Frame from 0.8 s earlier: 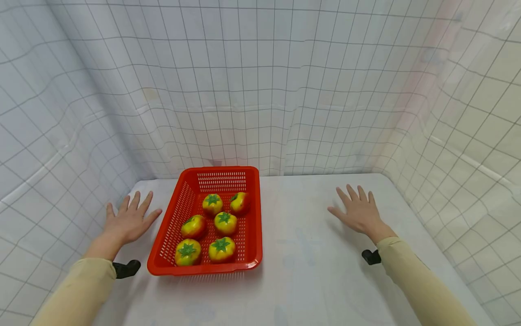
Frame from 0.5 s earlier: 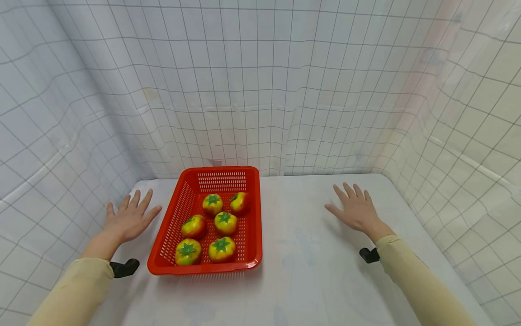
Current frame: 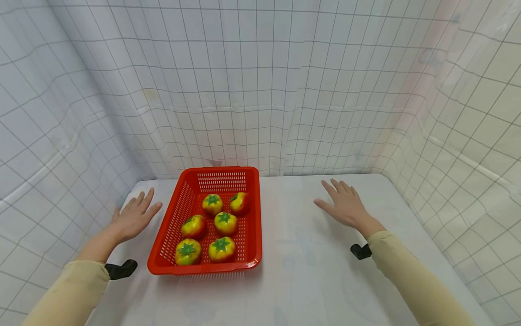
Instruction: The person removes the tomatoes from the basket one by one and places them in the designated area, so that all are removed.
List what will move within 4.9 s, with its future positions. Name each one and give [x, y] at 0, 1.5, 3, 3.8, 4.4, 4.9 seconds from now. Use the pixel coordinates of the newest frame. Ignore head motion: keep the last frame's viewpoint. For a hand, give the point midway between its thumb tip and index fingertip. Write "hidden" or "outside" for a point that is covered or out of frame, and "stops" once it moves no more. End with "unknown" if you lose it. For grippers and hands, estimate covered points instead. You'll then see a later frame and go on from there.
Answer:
left hand: [149, 196] [160, 207] unknown
right hand: [312, 191] [255, 199] [214, 239] [211, 247] [214, 252] [216, 254]

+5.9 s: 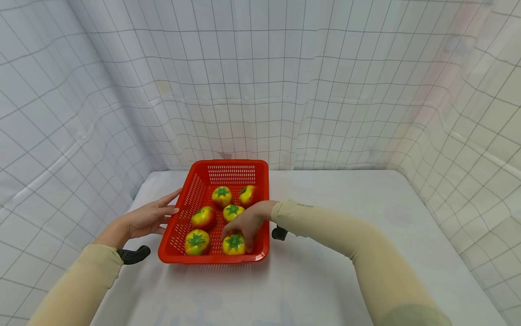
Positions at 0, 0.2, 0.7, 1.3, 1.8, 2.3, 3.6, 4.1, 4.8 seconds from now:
yellow-red tomato with green stem: [234, 244] [234, 244] [233, 239] [233, 237] [232, 234] [236, 219] [283, 185] [297, 185] [313, 189]
right hand: [227, 247] [227, 246] [226, 240] [225, 237] [224, 235] [228, 220] [274, 185] [288, 186] [305, 189]

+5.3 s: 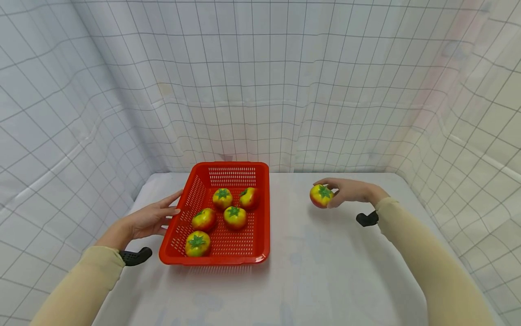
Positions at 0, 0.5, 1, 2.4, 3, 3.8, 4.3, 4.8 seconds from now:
yellow-red tomato with green stem: [322, 196] [326, 201] [332, 211] stops
right hand: [313, 196] [318, 202] [324, 210] [322, 210] stops

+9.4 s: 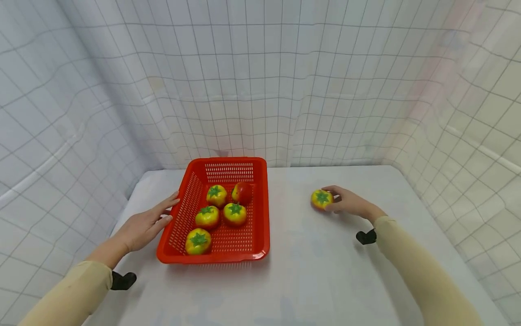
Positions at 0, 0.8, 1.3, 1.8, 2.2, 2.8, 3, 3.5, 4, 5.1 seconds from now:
right hand: [315, 200] [319, 191] [303, 178] [269, 179] [242, 190] [227, 182] [222, 180] [225, 203] [225, 213] [222, 220]

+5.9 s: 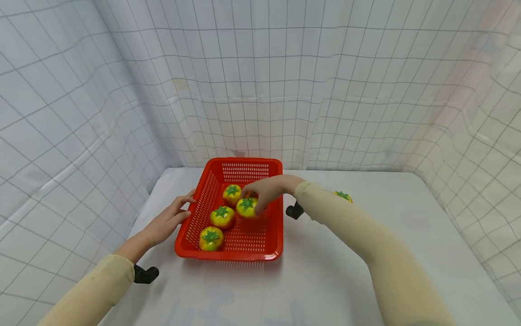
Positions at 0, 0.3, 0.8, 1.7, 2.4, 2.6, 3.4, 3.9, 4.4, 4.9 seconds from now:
yellow-red tomato with green stem: [248, 208] [257, 198] [276, 192] [320, 192] [347, 196] [352, 196] [368, 208] [368, 210] [370, 210] [371, 207]
right hand: [241, 208] [250, 199] [267, 192] [312, 191] [338, 195] [342, 197] [358, 208] [358, 209] [361, 208] [361, 205]

